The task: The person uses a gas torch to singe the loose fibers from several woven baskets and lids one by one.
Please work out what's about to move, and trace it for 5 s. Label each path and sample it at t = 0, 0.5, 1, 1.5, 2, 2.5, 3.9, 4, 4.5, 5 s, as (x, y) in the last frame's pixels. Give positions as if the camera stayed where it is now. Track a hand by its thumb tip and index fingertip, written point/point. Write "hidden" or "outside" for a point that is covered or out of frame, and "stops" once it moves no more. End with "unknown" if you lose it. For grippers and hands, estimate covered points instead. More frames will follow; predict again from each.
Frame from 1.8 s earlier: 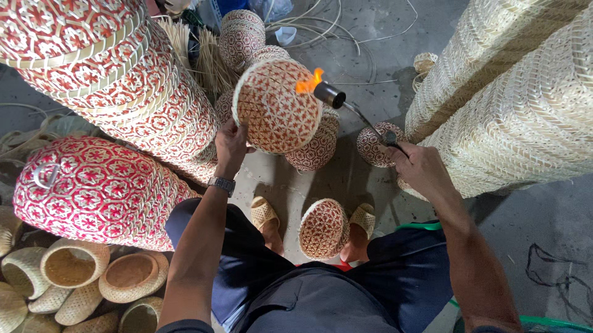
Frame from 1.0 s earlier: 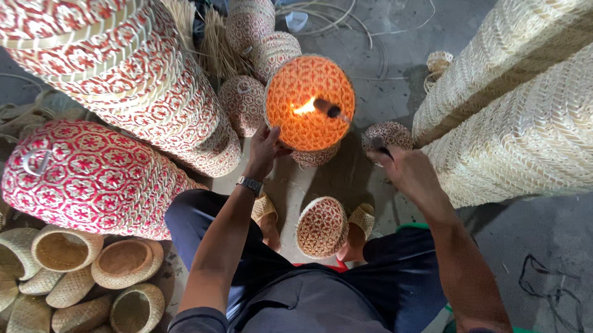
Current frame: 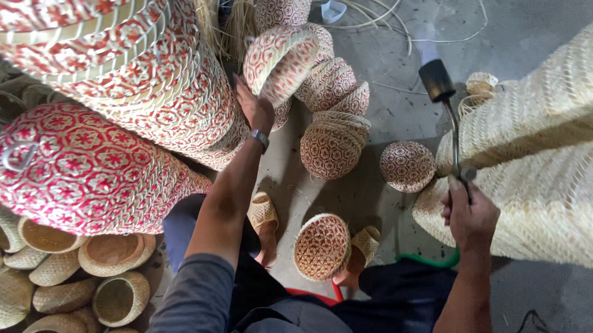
gas torch: (453, 120) (426, 130) (428, 131) (440, 129) (441, 132) (437, 138) (379, 184) (380, 196) (394, 143) (427, 147)
red-patterned woven lid: (280, 63) (264, 82) (264, 90) (256, 89) stops
red-patterned woven lid: (322, 247) (322, 247) (322, 247) (327, 248) (325, 250) (327, 245) (309, 132) (309, 130) (314, 143) (356, 210)
left hand: (259, 100)/(235, 74) (256, 105)/(251, 83) (280, 107)/(267, 82) (330, 218)/(321, 204) (311, 250)/(303, 227) (309, 259)/(299, 252) (283, 157)/(274, 139) (281, 157)/(271, 138) (298, 179)/(286, 155) (303, 193)/(306, 168)
right hand: (453, 180)/(445, 192) (440, 190)/(435, 201) (439, 186)/(435, 198) (445, 177)/(441, 183) (446, 183)/(446, 183) (445, 188)/(448, 186) (398, 240)/(399, 233) (397, 246)/(400, 236) (378, 207)/(384, 207) (409, 210)/(416, 222)

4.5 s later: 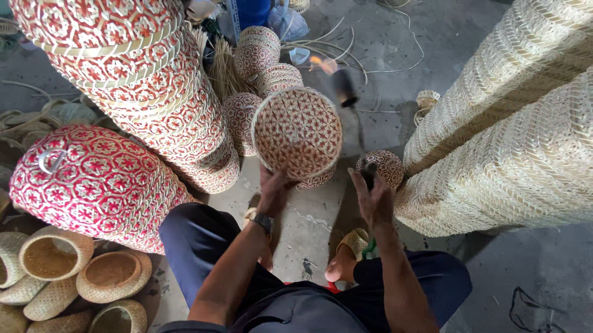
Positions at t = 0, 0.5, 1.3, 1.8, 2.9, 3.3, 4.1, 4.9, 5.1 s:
gas torch: (357, 122) (383, 124) (327, 178) (331, 156) (361, 154) (363, 156) (372, 165) (351, 160) (366, 159)
red-patterned woven lid: (296, 133) (340, 189) (298, 127) (296, 118) (288, 124) (289, 139) (272, 151) (285, 155) (287, 154)
left hand: (287, 161)/(275, 148) (293, 173)/(293, 157) (274, 159)/(261, 146) (275, 154)/(255, 139) (255, 135)/(255, 131) (255, 129)/(250, 130) (280, 127)/(293, 119) (274, 138)/(279, 138) (261, 136)/(267, 139)
right hand: (354, 174)/(361, 177) (381, 177)/(389, 188) (350, 209)/(355, 201) (345, 193)/(352, 191) (384, 193)/(390, 199) (385, 192)/(392, 200) (398, 206)/(398, 214) (389, 196)/(389, 207) (398, 192)/(401, 208)

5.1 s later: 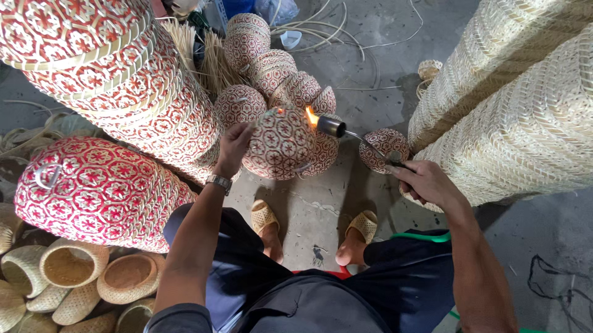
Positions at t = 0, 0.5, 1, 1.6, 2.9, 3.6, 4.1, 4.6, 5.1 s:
gas torch: (359, 139) (362, 136) (353, 141) (350, 149) (341, 145) (374, 127) (338, 153) (385, 101) (381, 99)
red-patterned woven lid: (279, 142) (272, 133) (270, 126) (269, 120) (288, 121) (282, 128) (285, 130) (259, 95) (233, 99)
left hand: (250, 127)/(257, 129) (226, 128)/(231, 124) (226, 134)/(238, 126) (236, 132)/(241, 132) (265, 124)/(272, 120) (237, 133)/(245, 125) (266, 136)/(270, 129) (236, 110)/(235, 106) (219, 118)/(220, 114)
right hand: (394, 170)/(399, 186) (402, 169)/(403, 184) (399, 175)/(393, 180) (385, 181)/(388, 194) (385, 176)/(385, 182) (407, 155)/(417, 177) (383, 176)/(385, 183) (405, 141)/(404, 154) (403, 138)/(400, 148)

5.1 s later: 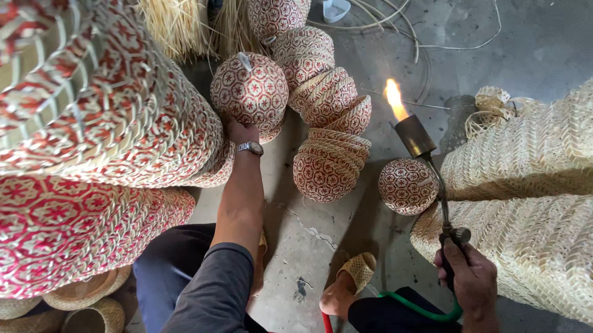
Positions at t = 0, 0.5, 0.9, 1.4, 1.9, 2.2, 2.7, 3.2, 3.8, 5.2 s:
gas torch: (438, 176) (436, 177) (466, 178) (465, 182) (466, 187) (466, 194) (464, 191) (446, 202) (369, 229) (408, 259)
stack of nested woven lids: (330, 166) (330, 166) (328, 166) (354, 167) (350, 175) (345, 192) (327, 211) (301, 250) (339, 254) (389, 301)
red-patterned woven lid: hidden hidden hidden hidden hidden hidden hidden hidden (306, 264) (272, 171)
left hand: (226, 112)/(229, 104) (246, 122)/(234, 125) (333, 186)/(305, 165) (345, 182)/(341, 156) (349, 198)/(343, 187) (349, 221)/(343, 217) (344, 235)/(337, 232) (324, 251)/(320, 249) (327, 249)/(335, 255) (202, 160)/(211, 169)
right hand: (450, 243)/(440, 249) (444, 238)/(436, 250) (461, 236)/(450, 252) (463, 240)/(453, 250) (464, 244)/(451, 245) (461, 247)/(450, 251) (458, 247)/(449, 259) (445, 254)/(441, 256) (336, 269)/(371, 265) outside/(438, 332)

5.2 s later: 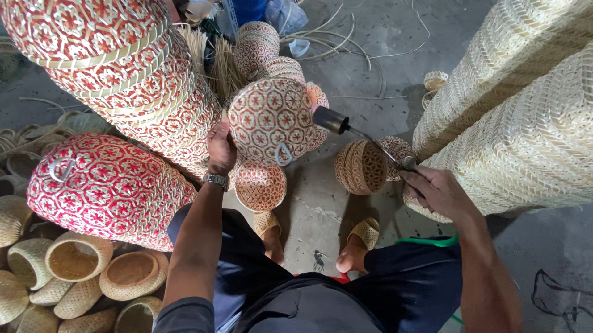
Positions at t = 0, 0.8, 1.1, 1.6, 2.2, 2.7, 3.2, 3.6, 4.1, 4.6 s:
gas torch: (366, 138) (349, 162) (358, 147) (346, 131) (349, 149) (371, 146) (362, 128) (377, 110) (373, 96) (391, 95)
red-patterned woven lid: (271, 121) (269, 103) (267, 103) (283, 106) (279, 111) (278, 102) (295, 117) (293, 104) (317, 118) (344, 163)
left hand: (224, 119)/(230, 126) (222, 120)/(240, 113) (225, 110)/(233, 114) (264, 124)/(273, 125) (263, 127)/(267, 116) (239, 118)/(248, 110) (282, 131)/(284, 126) (297, 156)/(303, 147) (320, 174)/(328, 160) (327, 166)/(310, 135)
right hand: (406, 172)/(402, 184) (392, 191)/(392, 201) (400, 182)/(395, 188) (389, 164)/(387, 170) (386, 188)/(380, 183) (404, 178)/(402, 193) (404, 158)/(409, 178) (403, 148)/(411, 170) (377, 147)/(383, 152) (389, 152)/(397, 160)

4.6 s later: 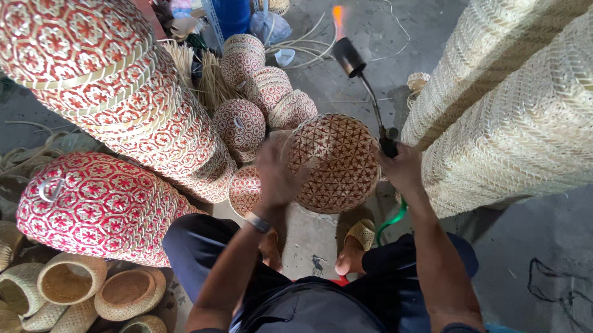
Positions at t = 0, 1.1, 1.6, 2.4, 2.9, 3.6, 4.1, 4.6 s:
gas torch: (372, 95) (316, 154) (312, 148) (346, 132) (352, 122) (327, 131) (317, 140) (366, 111)
red-patterned woven lid: (332, 164) (258, 102) (271, 105) (263, 99) (286, 121) (310, 128) (297, 117) (300, 146)
left hand: (315, 168)/(297, 138) (255, 147)/(235, 132) (266, 147)/(252, 136) (243, 131)/(242, 121) (253, 134)/(257, 132) (271, 142)/(272, 128) (265, 144)/(260, 130) (285, 175)/(274, 154)
right hand: (375, 151)/(383, 158) (351, 181)/(350, 176) (338, 174)/(342, 168) (372, 168)/(374, 164) (374, 159)/(375, 155) (353, 164)/(354, 158) (352, 170)/(354, 166) (374, 157)/(380, 168)

